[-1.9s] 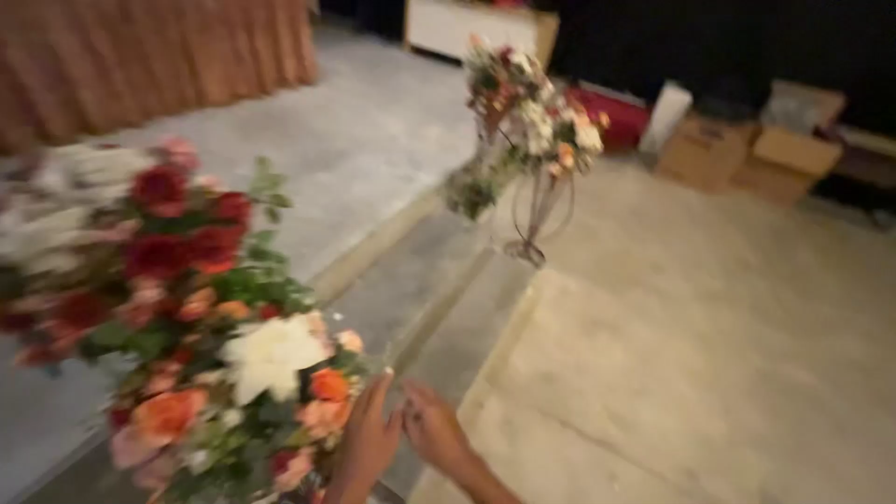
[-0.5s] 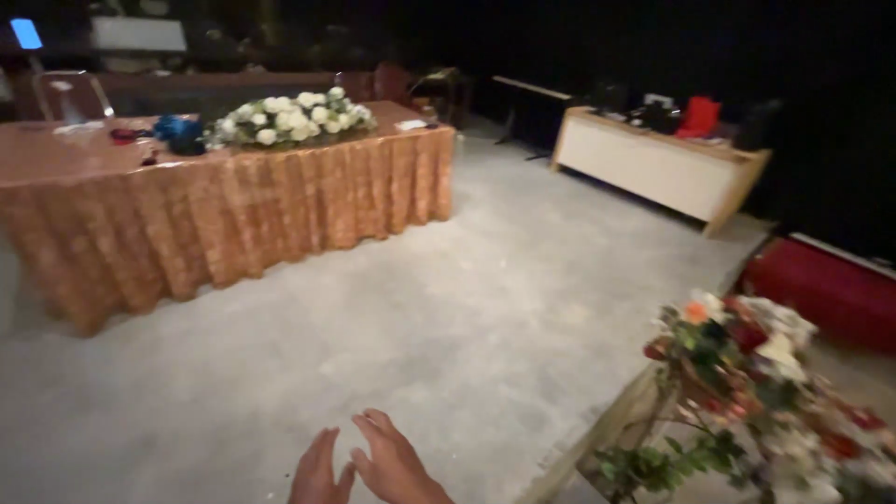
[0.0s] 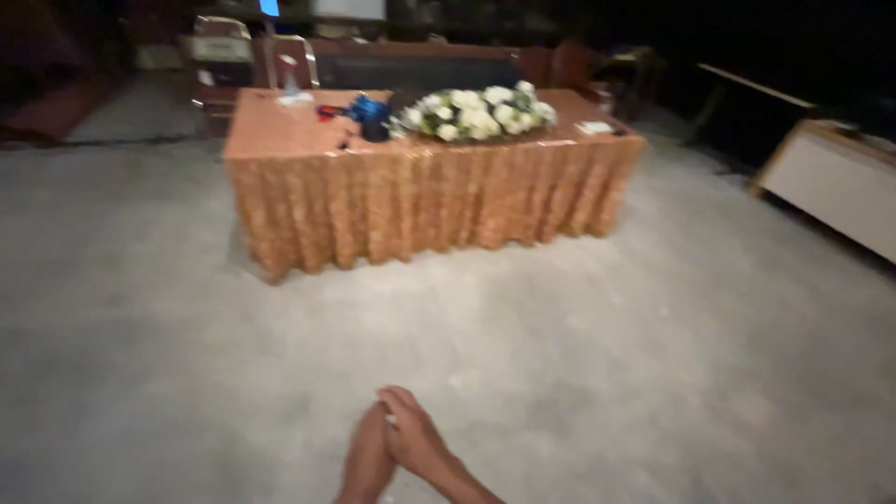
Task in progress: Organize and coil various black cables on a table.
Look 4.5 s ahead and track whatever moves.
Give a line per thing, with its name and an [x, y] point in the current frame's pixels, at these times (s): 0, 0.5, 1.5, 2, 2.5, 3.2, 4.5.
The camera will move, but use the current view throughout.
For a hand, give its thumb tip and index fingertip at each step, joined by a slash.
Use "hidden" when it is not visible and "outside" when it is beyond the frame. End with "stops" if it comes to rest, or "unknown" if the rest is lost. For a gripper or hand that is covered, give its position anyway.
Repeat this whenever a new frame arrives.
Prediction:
loosely coiled black audio cable: [374, 130] [374, 130] [374, 130] [349, 135] [345, 127] [298, 107] [306, 122]
left hand: [396, 429]/[393, 403] [395, 319]/[388, 296] [315, 182]/[313, 175] [281, 162]/[279, 161] [296, 143]/[295, 144] [286, 128]/[279, 125] [299, 138]/[292, 132]
right hand: [386, 419]/[379, 393] [406, 313]/[399, 297] [346, 176]/[343, 176] [341, 156]/[349, 149] [355, 130]/[356, 134] [324, 121]/[316, 123] [325, 141]/[323, 143]

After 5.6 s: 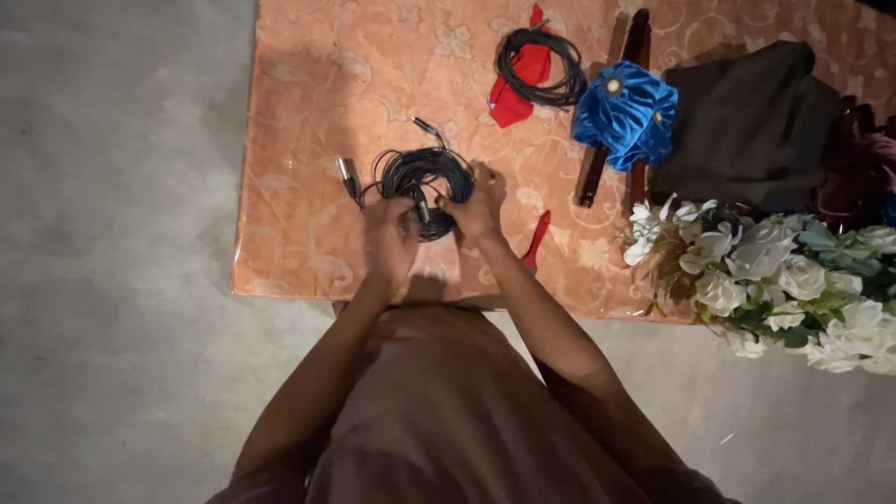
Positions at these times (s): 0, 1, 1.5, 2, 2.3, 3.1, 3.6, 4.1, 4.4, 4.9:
loosely coiled black audio cable: [426, 185] [397, 192] [405, 195] [461, 196] [481, 196] [460, 181] [407, 200] [395, 217] [389, 235] [414, 260]
tightly coiled black audio cable: [424, 196] [406, 199] [404, 210] [342, 192] [309, 181] [307, 208] stops
left hand: [401, 216]/[397, 195] [437, 228]/[415, 196] [429, 239]/[409, 202] [348, 218]/[345, 206] [309, 205]/[302, 190] [413, 186]/[393, 167] [392, 204]/[396, 205] [371, 212]/[375, 216] [356, 239]/[364, 237] [402, 264]/[402, 231]
right hand: [438, 201]/[466, 161] [436, 194]/[433, 179] [430, 202]/[426, 188] [499, 188]/[496, 188] [527, 187]/[519, 187] [468, 185]/[467, 176] [432, 228]/[426, 212] [468, 215]/[471, 207] [563, 146]/[568, 145] outside/[686, 12]

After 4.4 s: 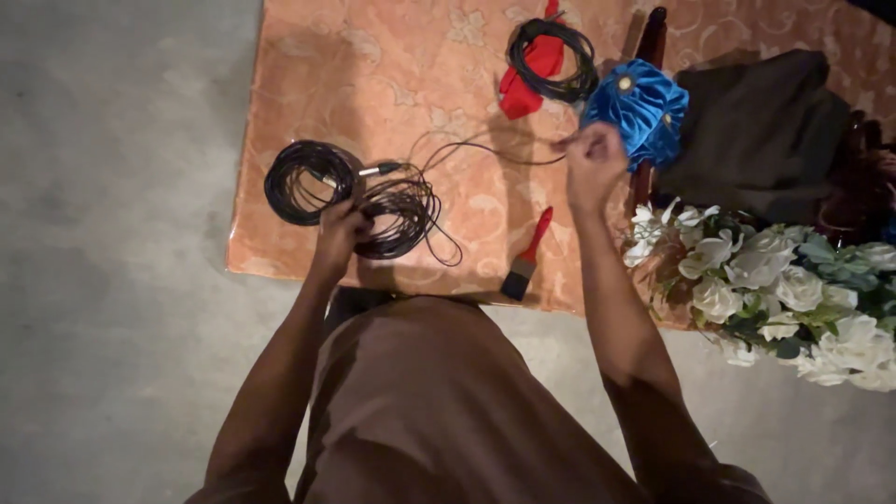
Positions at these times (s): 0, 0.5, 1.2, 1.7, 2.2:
loosely coiled black audio cable: [396, 214] [425, 236] [404, 244] [402, 237] [480, 229]
left hand: [362, 217]/[370, 216] [408, 244]/[410, 211] [380, 239]/[384, 222] [381, 217]/[388, 201] [467, 130]/[457, 91]
right hand: [577, 136]/[582, 135] outside outside outside outside

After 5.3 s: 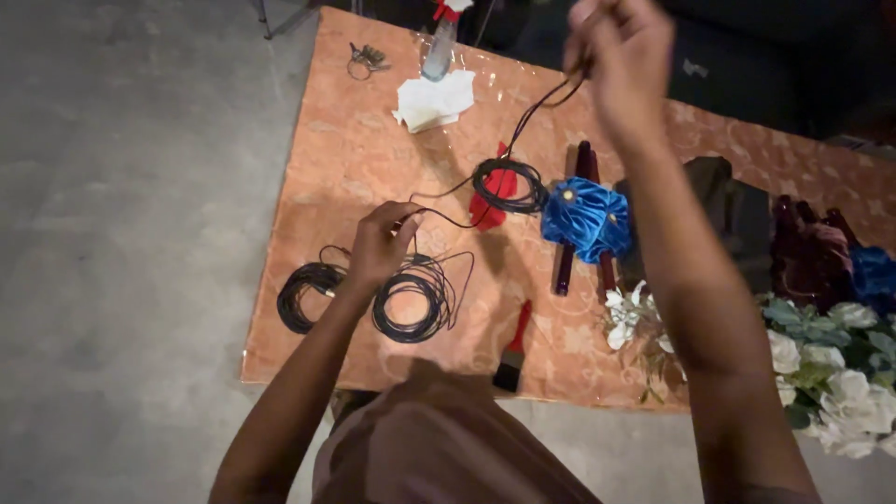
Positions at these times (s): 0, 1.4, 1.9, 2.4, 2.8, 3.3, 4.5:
loosely coiled black audio cable: [413, 300] [421, 267] [426, 316] [434, 317] [446, 319] [432, 306] [438, 314]
left hand: [419, 219]/[422, 212] [450, 251]/[444, 253] [483, 344]/[479, 331] [418, 195]/[400, 147] [304, 175]/[305, 188] unknown
right hand: [579, 15]/[576, 30] [648, 29]/[631, 57] unknown

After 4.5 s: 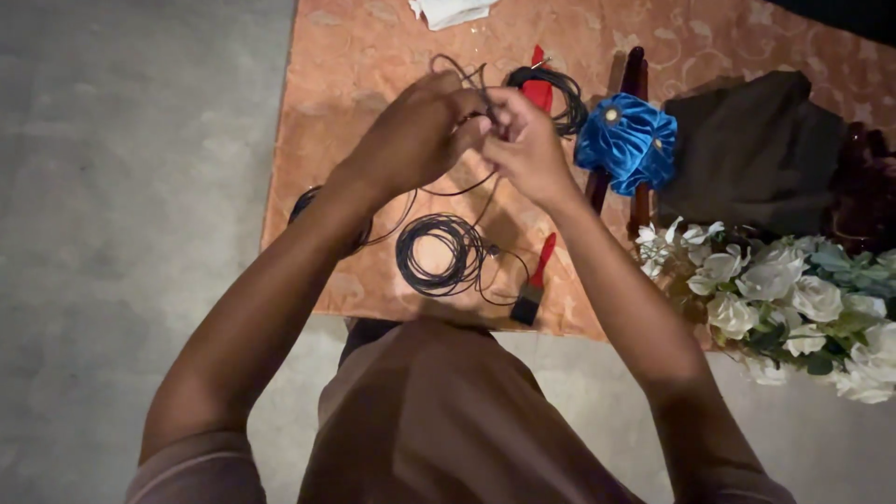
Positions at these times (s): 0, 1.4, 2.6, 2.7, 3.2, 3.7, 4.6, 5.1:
loosely coiled black audio cable: [441, 253] [442, 263] [435, 265] [433, 261] [429, 259] [417, 256] stops
left hand: [476, 126]/[477, 112] [360, 134]/[344, 42] [188, 120]/[154, 122] [166, 110]/[143, 130] outside [42, 183]/[84, 178] [233, 202]/[242, 252] [22, 159]/[57, 188]
right hand: [478, 135]/[477, 96] [490, 129]/[483, 107] [634, 79]/[630, 71] [633, 88]/[627, 82] [561, 115]/[558, 129] [484, 99]/[482, 103] [330, 196]/[317, 184] [437, 138]/[428, 128]

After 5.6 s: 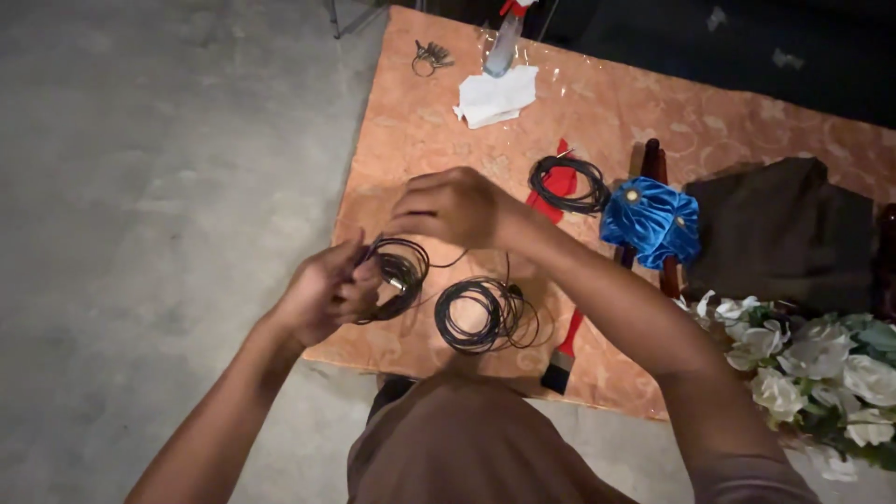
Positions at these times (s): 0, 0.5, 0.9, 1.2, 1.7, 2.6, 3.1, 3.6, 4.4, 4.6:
loosely coiled black audio cable: [477, 314] [472, 314] [476, 308] [477, 308] [476, 305] [467, 296] [465, 293] [459, 249] [453, 253] [446, 244]
left hand: [360, 238]/[358, 276] [223, 226]/[208, 266] [86, 179]/[83, 232] [230, 174]/[239, 209] [358, 240]/[353, 277] [157, 145]/[184, 190] [353, 199]/[364, 253] [10, 134]/outside [295, 155]/[271, 207] [335, 207]/[319, 235]
right hand: [396, 233]/[398, 224] [504, 193]/[501, 188] [506, 178]/[501, 176] [453, 269]/[450, 264] [385, 253]/[379, 242] [448, 256]/[445, 254] [366, 253]/[371, 234] [468, 183]/[470, 186] [372, 235]/[345, 135] [358, 195]/[341, 167]

